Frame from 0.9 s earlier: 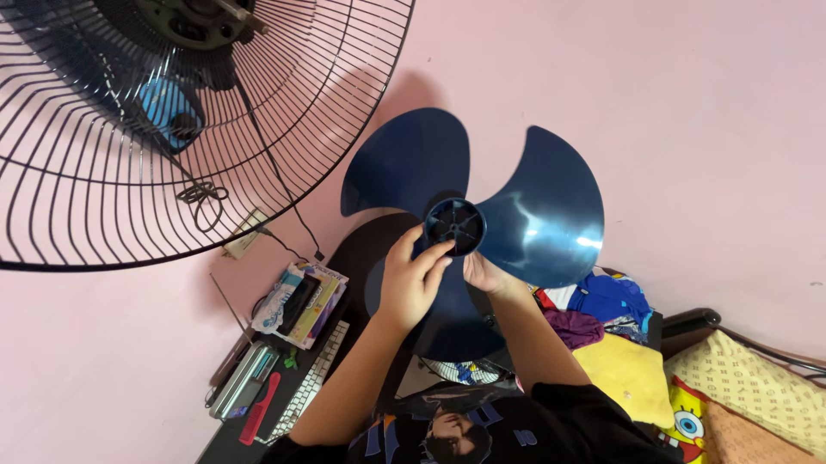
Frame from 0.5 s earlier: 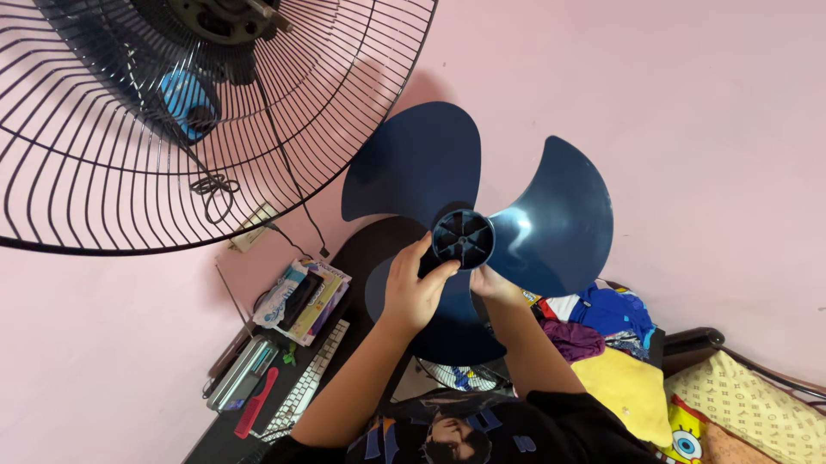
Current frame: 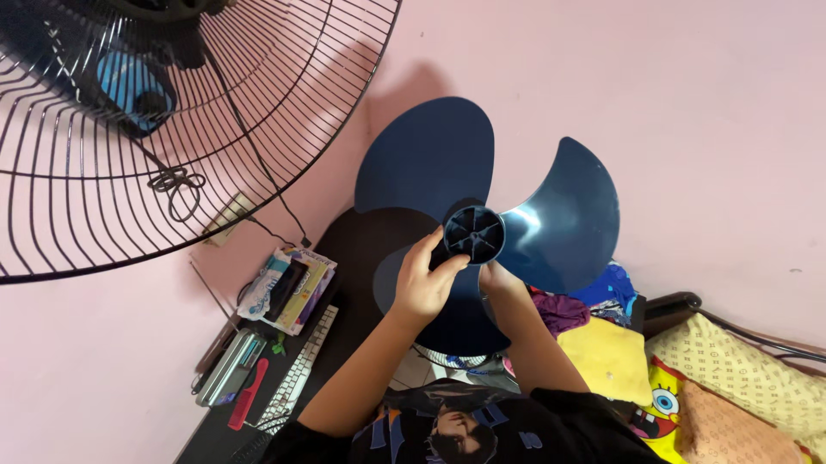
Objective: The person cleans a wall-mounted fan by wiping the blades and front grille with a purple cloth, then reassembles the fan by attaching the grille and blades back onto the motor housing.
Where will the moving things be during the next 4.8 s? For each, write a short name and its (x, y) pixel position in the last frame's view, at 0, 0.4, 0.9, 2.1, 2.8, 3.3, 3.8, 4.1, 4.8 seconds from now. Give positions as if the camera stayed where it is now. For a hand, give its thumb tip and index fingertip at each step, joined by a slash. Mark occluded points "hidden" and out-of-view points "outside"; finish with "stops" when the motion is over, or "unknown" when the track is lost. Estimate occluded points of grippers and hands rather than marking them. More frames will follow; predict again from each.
blue three-blade fan propeller: (472, 235) (465, 219) (466, 204) (400, 63) outside (300, 0) (267, 7) (234, 8) (227, 7)
left hand: (462, 265)/(465, 257) (454, 253)/(455, 244) (401, 208)/(399, 193) outside (265, 27)/outside (280, 38)/outside (274, 147)/(265, 125) (308, 218)/(307, 204) (329, 233)/(324, 214)
right hand: (481, 237)/(469, 233) (467, 258)/(462, 257) (464, 237)/(465, 218) (390, 117)/(431, 52) (289, 66)/outside (281, 66)/outside (241, 67)/outside (207, 63)/outside (321, 136)/(376, 65)

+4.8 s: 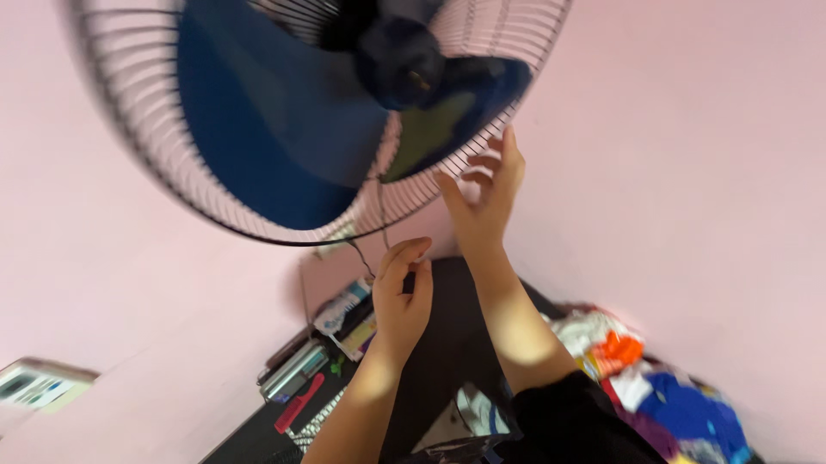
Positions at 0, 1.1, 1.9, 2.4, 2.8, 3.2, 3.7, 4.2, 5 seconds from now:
blue three-blade fan propeller: (400, 64) (400, 64) (400, 64) (400, 64) (400, 64) (400, 64) (400, 64) (425, 80) (439, 88)
black blade lock knob: hidden (531, 391) (524, 404) (521, 395) (532, 366) (512, 303) (495, 190) (451, 103) (463, 109)
black wire front fan grille: (497, 393) (506, 382) (501, 390) (490, 369) (494, 383) (494, 383) (494, 383) hidden hidden
left hand: (423, 261)/(424, 244) (476, 384)/(475, 371) (440, 374)/(440, 367) (432, 349)/(422, 337) (520, 361)/(520, 355) (500, 312)/(497, 306) (460, 240)/(453, 219) (440, 120)/(422, 60) (445, 127)/(430, 82)
right hand: (438, 177)/(506, 129) (533, 403)/(541, 390) (523, 394)/(524, 392) (527, 387)/(523, 387) (543, 368)/(537, 356) (530, 322)/(540, 292) (491, 209)/(512, 180) (456, 129)/(460, 100) (453, 126)/(482, 111)

